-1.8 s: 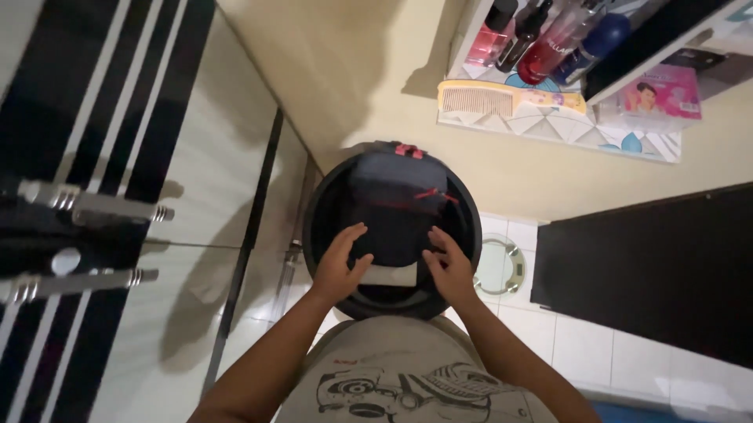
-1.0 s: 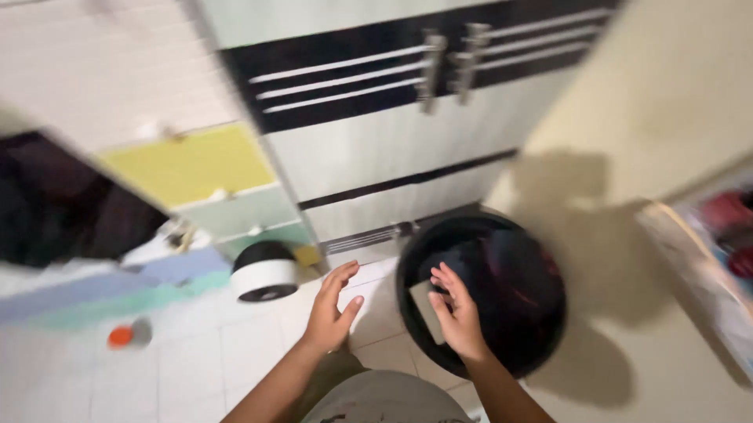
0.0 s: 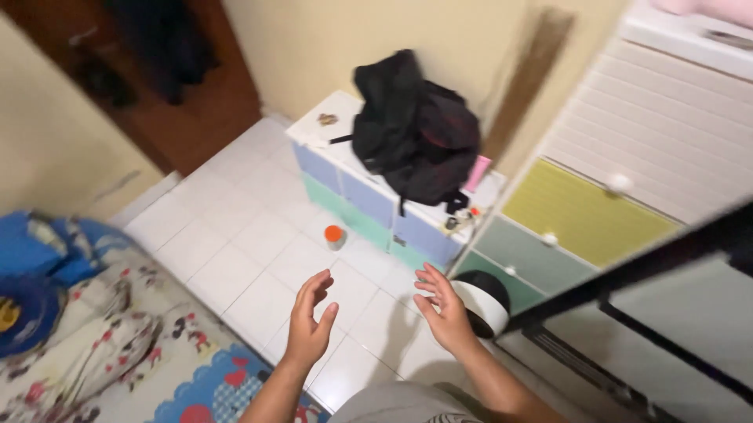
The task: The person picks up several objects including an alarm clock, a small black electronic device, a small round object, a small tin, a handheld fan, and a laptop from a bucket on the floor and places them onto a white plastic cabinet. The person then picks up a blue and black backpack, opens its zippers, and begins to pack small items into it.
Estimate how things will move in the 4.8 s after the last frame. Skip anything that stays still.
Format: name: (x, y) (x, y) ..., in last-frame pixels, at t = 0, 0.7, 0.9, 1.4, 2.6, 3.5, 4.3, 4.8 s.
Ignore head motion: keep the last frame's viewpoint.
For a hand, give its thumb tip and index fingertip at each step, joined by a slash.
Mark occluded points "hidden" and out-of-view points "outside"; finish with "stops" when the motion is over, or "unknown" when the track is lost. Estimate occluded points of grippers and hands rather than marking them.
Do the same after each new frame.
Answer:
left hand: (332, 303)/(328, 276) (262, 210)/(247, 197) (252, 185)/(236, 176) (206, 115)/(198, 103) (320, 53)/(323, 45) (321, 117)/(327, 108) (323, 119)/(327, 114) (323, 123)/(325, 117)
right hand: (417, 298)/(425, 267) (325, 189)/(322, 165) (307, 159)/(301, 136) (264, 115)/(268, 95) (353, 73)/(367, 60) (324, 115)/(337, 109) (327, 111)/(334, 109) (327, 119)/(336, 116)

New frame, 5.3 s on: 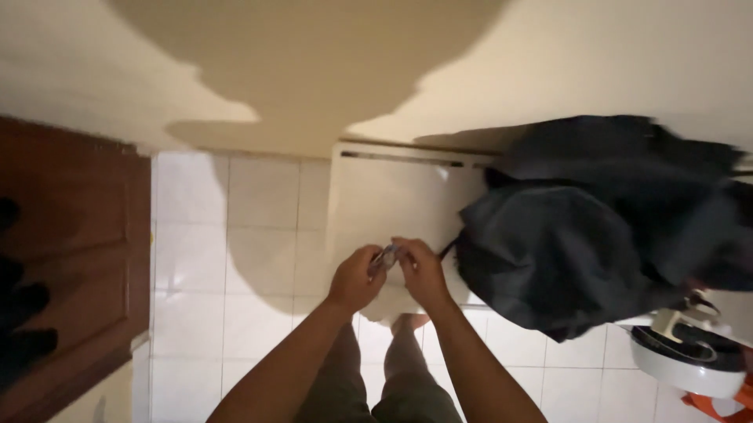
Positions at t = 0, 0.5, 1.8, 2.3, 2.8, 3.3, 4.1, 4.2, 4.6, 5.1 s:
small bunch of colorful stickers: (387, 256) (528, 356) (700, 293) (693, 299) hidden hidden hidden hidden hidden hidden
small black fabric bag: (547, 255) (547, 255) (572, 226) (593, 238) (592, 234) (596, 231) (568, 244) (562, 243) (515, 258) (499, 254)
left hand: (385, 267)/(382, 253) (538, 380)/(541, 395) (574, 263)/(573, 278) (571, 353)/(572, 345) (601, 323)/(620, 300) (635, 228)/(591, 135) (586, 286)/(572, 277) (585, 285)/(574, 289) (547, 373)/(505, 310) (445, 272)/(432, 256)
right hand: (401, 252)/(397, 250) (551, 366)/(542, 340) outside outside (748, 296)/outside (649, 303)/outside (651, 291)/(670, 282) (648, 288)/(666, 285) (601, 305)/(615, 307) (612, 294)/(636, 278)

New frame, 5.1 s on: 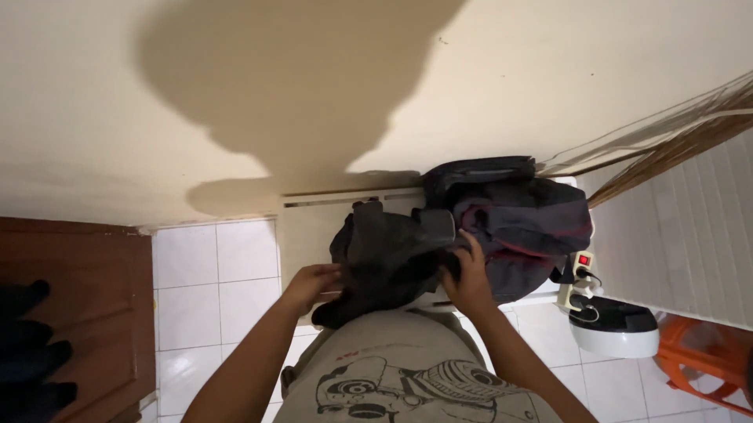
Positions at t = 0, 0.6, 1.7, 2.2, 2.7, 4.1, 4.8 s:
small black fabric bag: (391, 258) (387, 243) (388, 245) (395, 250) (392, 247) (409, 249) (407, 248)
left hand: (339, 273)/(336, 266) (346, 259)/(343, 257) (337, 251)/(336, 257) (359, 270)/(355, 271) (360, 282)/(367, 279) (405, 271)/(407, 261) (393, 274)/(387, 281)
right hand: (444, 267)/(451, 253) (428, 251)/(435, 219) (427, 259)/(431, 224) (377, 295)/(377, 275) (358, 283)/(364, 280) (431, 273)/(418, 278) (419, 278)/(420, 279)

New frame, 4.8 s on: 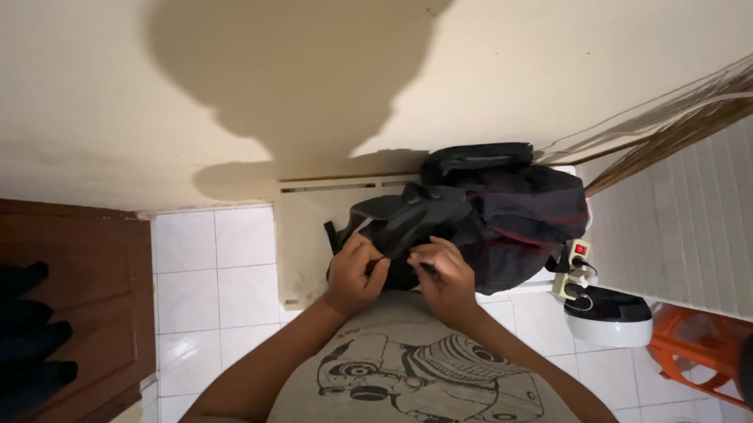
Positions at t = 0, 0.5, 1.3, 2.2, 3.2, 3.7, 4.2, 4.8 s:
small black fabric bag: (400, 230) (394, 236) (368, 238) (377, 234) (379, 245) stops
left hand: (386, 257)/(380, 263) (380, 266)/(383, 262) (357, 271)/(355, 269) (376, 249)/(384, 235) (380, 243)/(382, 238) (376, 277)/(382, 255) (372, 266)/(382, 237) (376, 278)/(383, 251)
right hand: (410, 260)/(412, 261) (398, 274)/(390, 276) (370, 272)/(364, 277) (385, 271)/(379, 276) (399, 258)/(392, 255) (406, 245)/(404, 250) (396, 263)/(399, 265) (390, 267)/(399, 274)

